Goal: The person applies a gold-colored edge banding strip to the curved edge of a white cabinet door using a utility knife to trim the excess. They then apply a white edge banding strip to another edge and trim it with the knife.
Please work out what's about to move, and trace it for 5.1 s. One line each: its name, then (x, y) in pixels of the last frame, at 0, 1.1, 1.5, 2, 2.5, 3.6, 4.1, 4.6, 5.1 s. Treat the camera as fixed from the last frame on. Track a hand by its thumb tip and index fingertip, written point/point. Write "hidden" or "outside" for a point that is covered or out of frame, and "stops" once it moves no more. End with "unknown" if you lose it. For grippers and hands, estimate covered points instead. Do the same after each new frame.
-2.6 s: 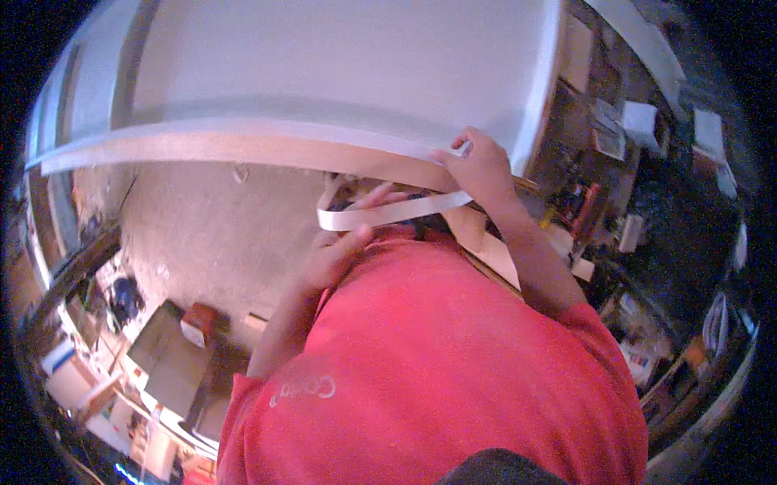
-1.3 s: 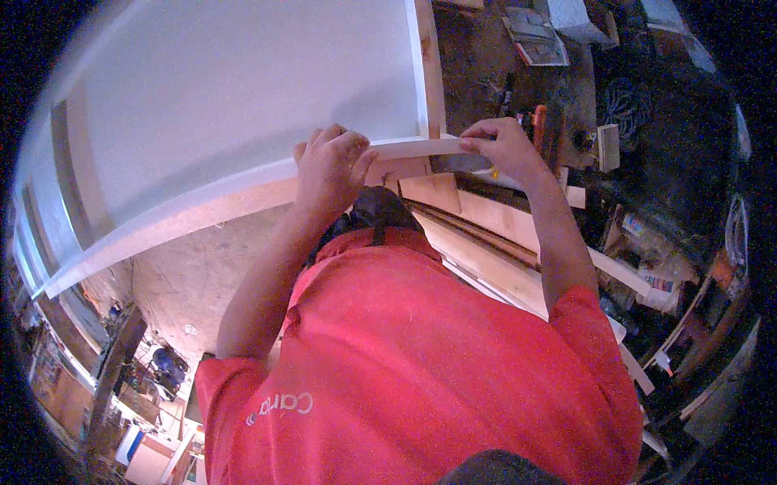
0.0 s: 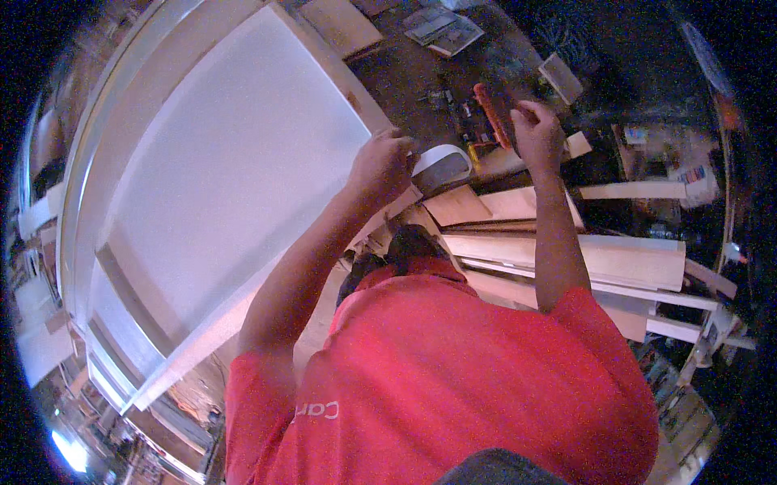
flat slotted metal cutting blade: (504, 112) (509, 183) (433, 192) (422, 193) (436, 201) (426, 195) (419, 195) stops
right hand: (508, 110)/(516, 102) (481, 207)/(475, 190) (420, 217)/(429, 193) (413, 215)/(420, 190) (435, 217)/(425, 212) (429, 212)/(425, 195) (419, 217)/(419, 196) (421, 213)/(421, 190) (420, 211)/(421, 189)

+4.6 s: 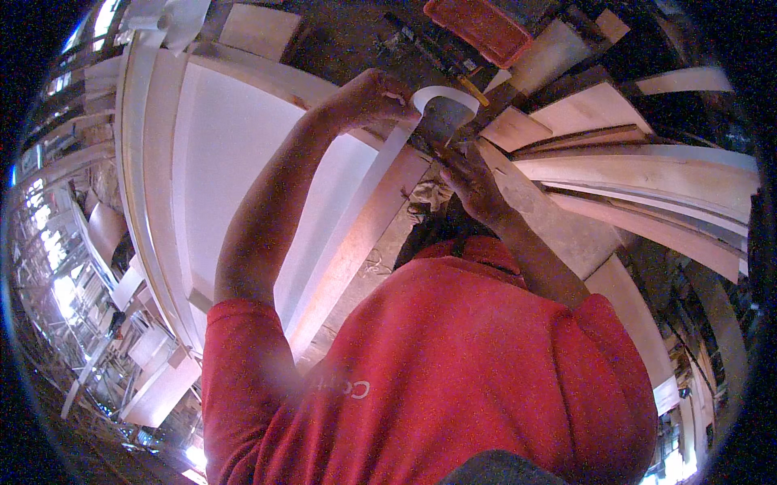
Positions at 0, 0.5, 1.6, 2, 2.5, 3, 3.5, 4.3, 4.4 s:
flat slotted metal cutting blade: (432, 153) (432, 150) (430, 148) (425, 154) (435, 155) (427, 154) (447, 146) stops
left hand: (415, 118)/(410, 112) (415, 120)/(412, 114) (423, 118)/(426, 110) (423, 117)/(428, 107) (426, 114)/(429, 106) (425, 115)/(425, 102) (426, 113)/(426, 105) (429, 112)/(429, 104) (428, 113)/(432, 103)
right hand: (445, 173)/(437, 147) (444, 171)/(438, 146) (432, 178)/(433, 159) (423, 180)/(431, 154) (431, 176)/(437, 148) (421, 179)/(432, 153) (456, 165)/(450, 143) (457, 159)/(448, 146) (460, 157)/(451, 146)

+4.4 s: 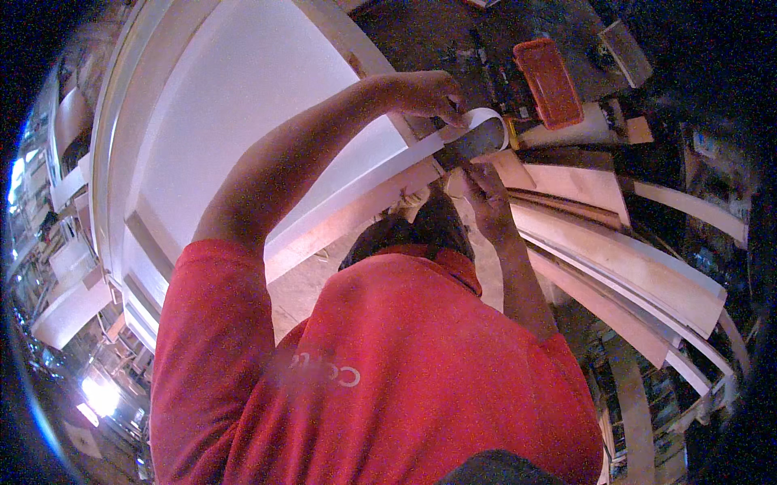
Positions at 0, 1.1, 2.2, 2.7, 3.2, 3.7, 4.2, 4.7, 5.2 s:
white edge banding strip: (489, 114) (489, 116) (418, 239) (278, 437) (274, 394) (265, 392) (208, 368) (115, 376) (101, 295)
flat slotted metal cutting blade: (459, 161) (462, 158) (579, 165) (316, 102) (324, 78) stops
left hand: (458, 131)/(462, 122) (462, 130)/(464, 122) (372, 297)/(375, 278) (269, 478)/(269, 463) (271, 440)/(275, 429) (297, 446)/(297, 441) (290, 371)/(292, 367) (148, 366)/(132, 377) (147, 338)/(152, 328)
right hand: (464, 180)/(459, 167) (464, 171)/(460, 168) (575, 155)/(570, 152) (324, 100)/(330, 92) (307, 356)/(311, 338) (238, 248)/(238, 241) unknown

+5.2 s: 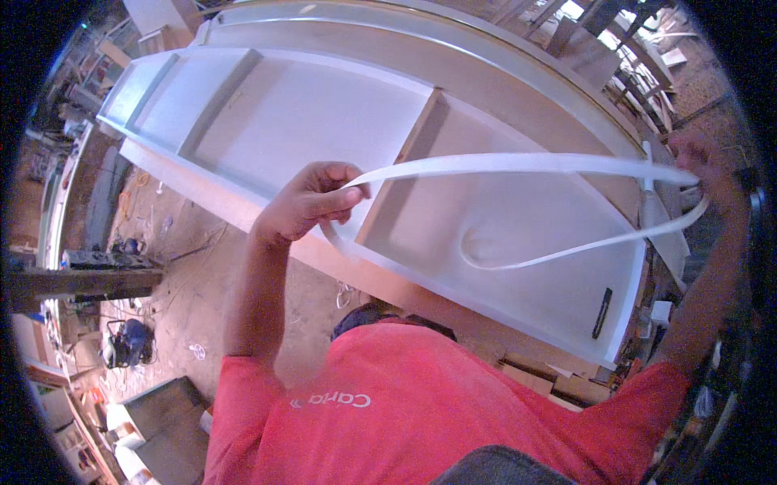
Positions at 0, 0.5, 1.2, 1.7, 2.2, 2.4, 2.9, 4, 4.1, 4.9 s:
white edge banding strip: (571, 164) (537, 216) (470, 134) (460, 105) (451, 96) (448, 98) (445, 96) (444, 97) (444, 97) (451, 104)
left hand: (367, 196)/(366, 198) (413, 160)/(409, 166) (449, 122)/(443, 128) (439, 97)/(433, 103) (429, 88)/(421, 85) (433, 93)/(425, 92) (430, 93)/(425, 93) (432, 94)/(426, 94) (433, 94)/(426, 94) (436, 101)/(422, 99)
right hand: (675, 163)/(669, 149) (602, 228)/(609, 219) (464, 132)/(467, 126) (454, 108)/(458, 103) (449, 99)/(452, 94) stops

